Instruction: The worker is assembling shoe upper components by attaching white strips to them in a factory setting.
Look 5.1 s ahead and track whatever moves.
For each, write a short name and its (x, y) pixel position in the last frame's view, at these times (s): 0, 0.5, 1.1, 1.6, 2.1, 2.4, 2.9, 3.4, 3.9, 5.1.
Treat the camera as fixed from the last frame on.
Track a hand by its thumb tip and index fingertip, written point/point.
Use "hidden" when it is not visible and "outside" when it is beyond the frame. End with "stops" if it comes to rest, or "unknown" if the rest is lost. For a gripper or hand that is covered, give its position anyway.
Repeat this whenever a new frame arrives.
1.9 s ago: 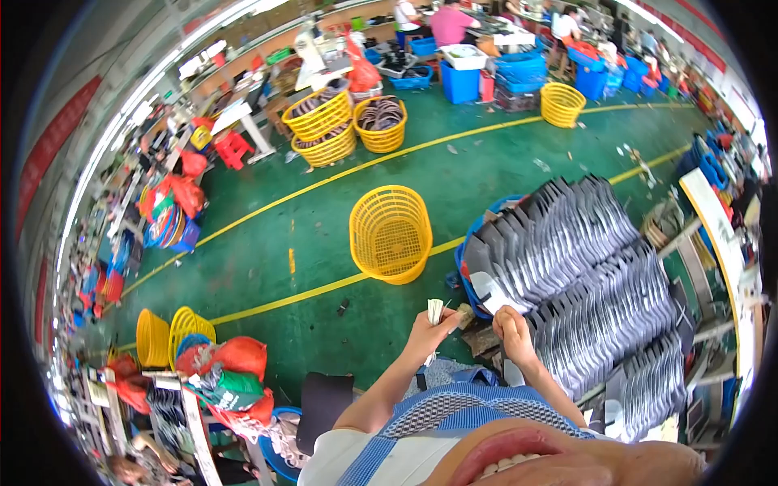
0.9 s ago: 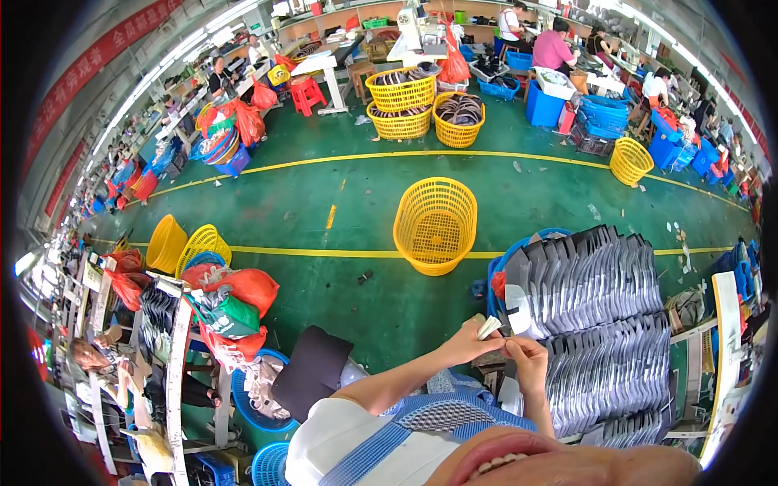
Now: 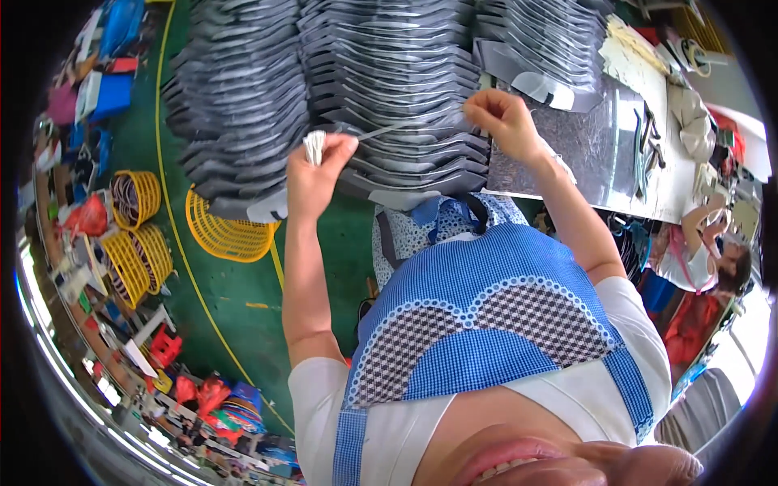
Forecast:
bundle of white strips: (314, 152) (335, 33) (316, 17) (319, 25) (336, 12) (318, 8) (316, 38) (309, 48) (353, 49) (322, 14)
thin white strip: (407, 124) (401, 32) (385, 31) hidden hidden hidden hidden hidden hidden hidden
thin white strip: hidden hidden hidden (406, 26) (398, 22) (388, 18) hidden hidden hidden hidden
thin white strip: hidden hidden hidden hidden hidden hidden (350, 55) (354, 31) (374, 45) (411, 14)
left hand: (353, 143)/(350, 143) (357, 35)/(347, 38) (348, 20)/(336, 24) (362, 31)/(355, 36) (357, 23)/(347, 27) (334, 16)/(321, 17) outside (299, 1)/(331, 1) (364, 12)/(390, 19) (369, 23)/(366, 29)
right hand: (470, 113)/(469, 111) (451, 18)/(453, 18) (421, 15)/(422, 8) (454, 23)/(455, 23) (445, 14)/(451, 13) (448, 12)/(458, 11) (366, 54)/(353, 52) (392, 48)/(387, 52) (409, 83)/(403, 84) (459, 12)/(456, 15)

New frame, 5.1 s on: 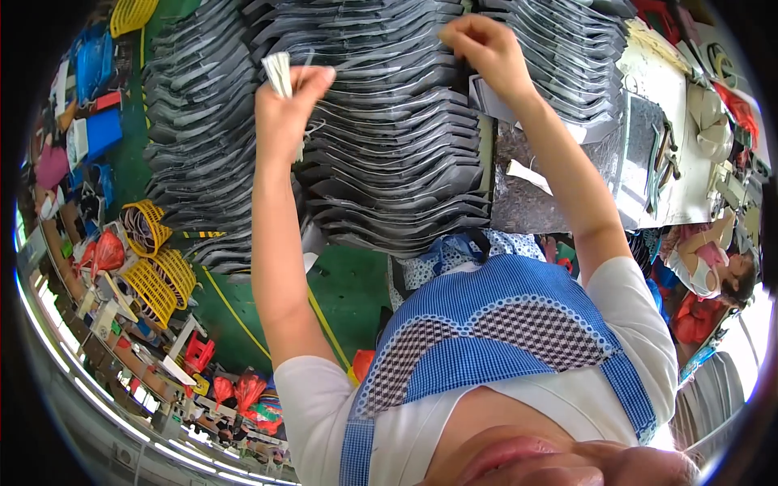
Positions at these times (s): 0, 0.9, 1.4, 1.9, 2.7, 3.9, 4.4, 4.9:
bundle of white strips: (281, 80) (284, 51) (288, 81) (289, 93) (329, 138) (286, 225) (330, 194) (281, 71)
thin white strip: hidden (311, 42) (335, 49) (342, 54) (342, 92) (333, 156) (350, 94) (371, 35)
left hand: (338, 81)/(336, 85) (334, 49)/(320, 54) (336, 57)/(338, 62) (338, 68)/(341, 67) (329, 91)/(341, 91) (246, 216)/(262, 209) (368, 194)/(347, 168) (316, 59)/(310, 64)
right hand: (447, 43)/(444, 45) (355, 24)/(352, 26) (353, 45)/(343, 49) (351, 59)/(350, 54) (353, 97)/(355, 90) (392, 83)/(396, 84) (384, 169)/(374, 166) (437, 20)/(439, 19)

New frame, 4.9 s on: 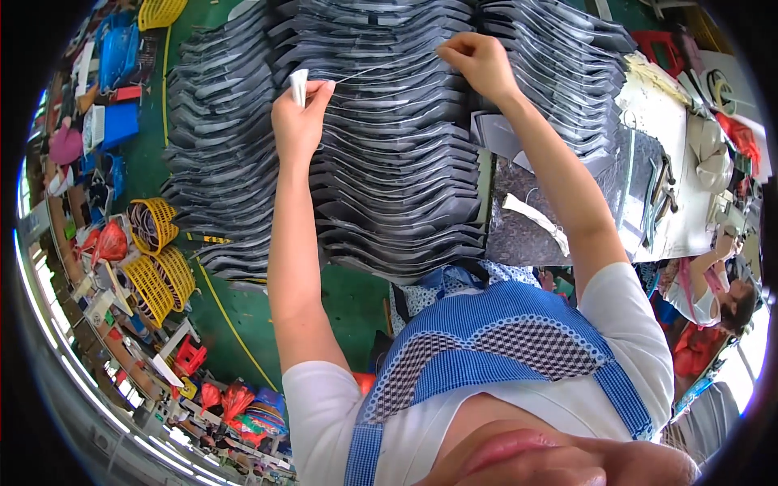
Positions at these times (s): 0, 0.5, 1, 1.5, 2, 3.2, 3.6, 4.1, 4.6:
bundle of white strips: (299, 92) (310, 66) (309, 96) (325, 109) (303, 62) (372, 126) (332, 159) (297, 162) (303, 59)
thin white strip: hidden hidden hidden (349, 81) (379, 56) hidden hidden hidden hidden
thin white strip: hidden hidden hidden hidden hidden (375, 74) (343, 116) (366, 72) (384, 42)
left hand: (332, 84)/(327, 88) (332, 59)/(321, 66) (273, 28)/(338, 38) (321, 56)/(352, 51) (333, 63)/(326, 69) (380, 168)/(362, 134) (336, 134)/(357, 140) (287, 130)/(301, 115) (337, 54)/(328, 57)
right hand: (446, 54)/(449, 53) (430, 53)/(439, 51) (367, 49)/(352, 48) (356, 70)/(359, 73) (431, 45)/(436, 44) (369, 124)/(367, 138) (371, 119)/(375, 114) (437, 83)/(434, 80) (439, 34)/(443, 34)

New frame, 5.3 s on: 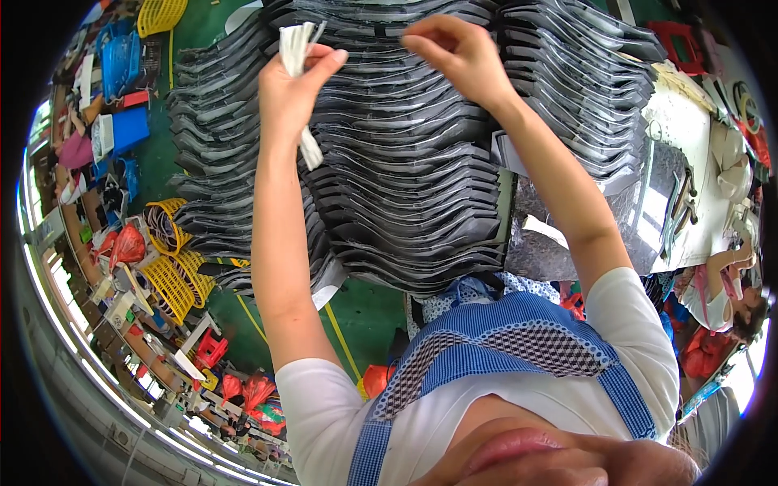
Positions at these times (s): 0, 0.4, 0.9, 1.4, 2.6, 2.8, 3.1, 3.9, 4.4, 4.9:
bundle of white strips: (298, 91) (324, 125) (277, 171) (305, 73) (222, 134) (353, 110) (302, 57) (307, 93) (310, 144) (342, 119)
thin white strip: (317, 34) (348, 70) (478, 106) (391, 45) hidden hidden hidden hidden hidden hidden
thin white strip: hidden hidden hidden hidden (423, 44) (406, 92) (393, 30) hidden hidden hidden
thin white strip: hidden hidden hidden hidden hidden hidden hidden hidden (322, 99) (403, 85)
left hand: (343, 55)/(332, 53) (340, 76)/(360, 80) (271, 127)/(269, 114) (339, 63)/(331, 66) (201, 88)/(221, 79) (390, 93)/(386, 75) (340, 47)/(332, 51) (292, 37)/(322, 34) (270, 90)/(304, 86) (388, 104)/(390, 96)
right hand: (412, 42)/(414, 37) (366, 58)/(362, 64) (474, 71)/(474, 71) (453, 35)/(457, 31) (475, 47)/(479, 48) (415, 90)/(416, 87) (456, 18)/(461, 15) (379, 26)/(378, 22) (347, 54)/(346, 54) (424, 72)/(426, 71)

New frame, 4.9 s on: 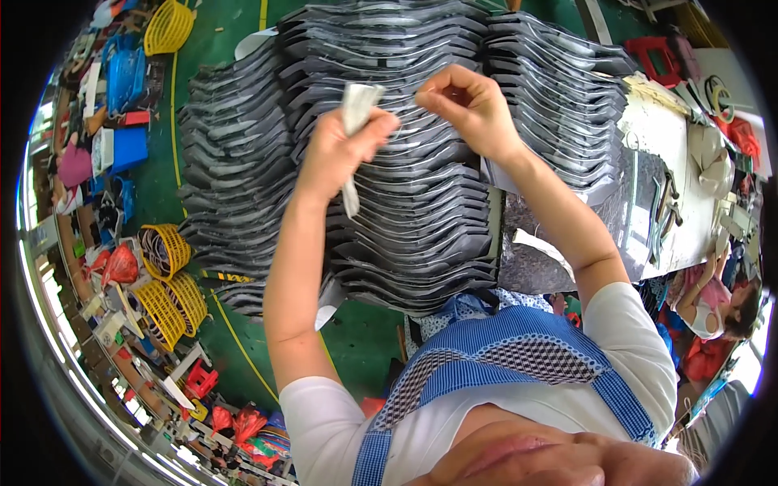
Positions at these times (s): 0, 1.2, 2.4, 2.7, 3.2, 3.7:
bundle of white strips: (353, 136) (321, 81) (354, 131) (340, 108) (325, 77) (302, 54)
thin white strip: hidden hidden (397, 79) (414, 84) (400, 53) (389, 37)
left hand: (393, 124)/(395, 118) (324, 24)/(340, 26) (392, 87)/(399, 90) (376, 85)/(373, 87) (369, 59)/(368, 61) (334, 46)/(328, 49)
right hand: (425, 96)/(426, 96) (421, 35)/(417, 27) (413, 78)/(408, 72) (449, 69)/(446, 68) (432, 36)/(413, 47) (450, 32)/(455, 33)

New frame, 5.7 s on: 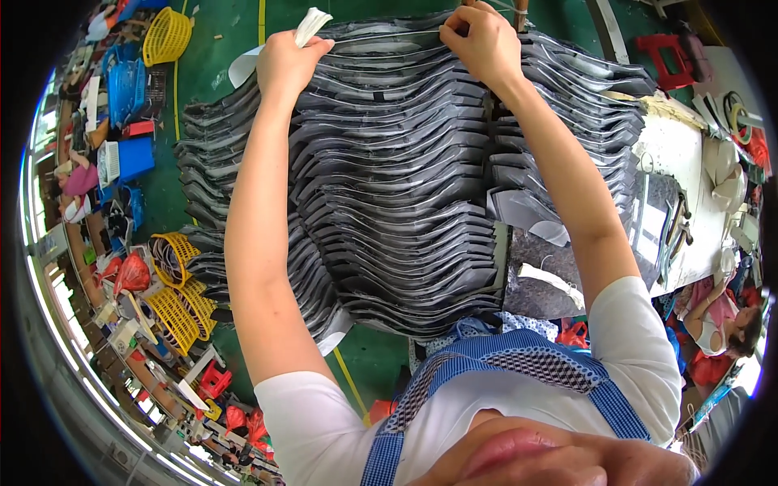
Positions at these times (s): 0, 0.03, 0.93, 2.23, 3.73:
bundle of white strips: (306, 33) (309, 30) (244, 312) (274, 436) (310, 12)
thin white strip: hidden hidden hidden (244, 369) (375, 27)
left hand: (335, 46)/(322, 49) (335, 44)/(321, 47) (196, 276)/(232, 269) (258, 444)/(258, 438) (322, 26)/(305, 26)
right hand: (453, 30)/(460, 29) (452, 29)/(460, 28) (235, 254)/(236, 241) (218, 369)/(219, 359) (432, 9)/(449, 8)

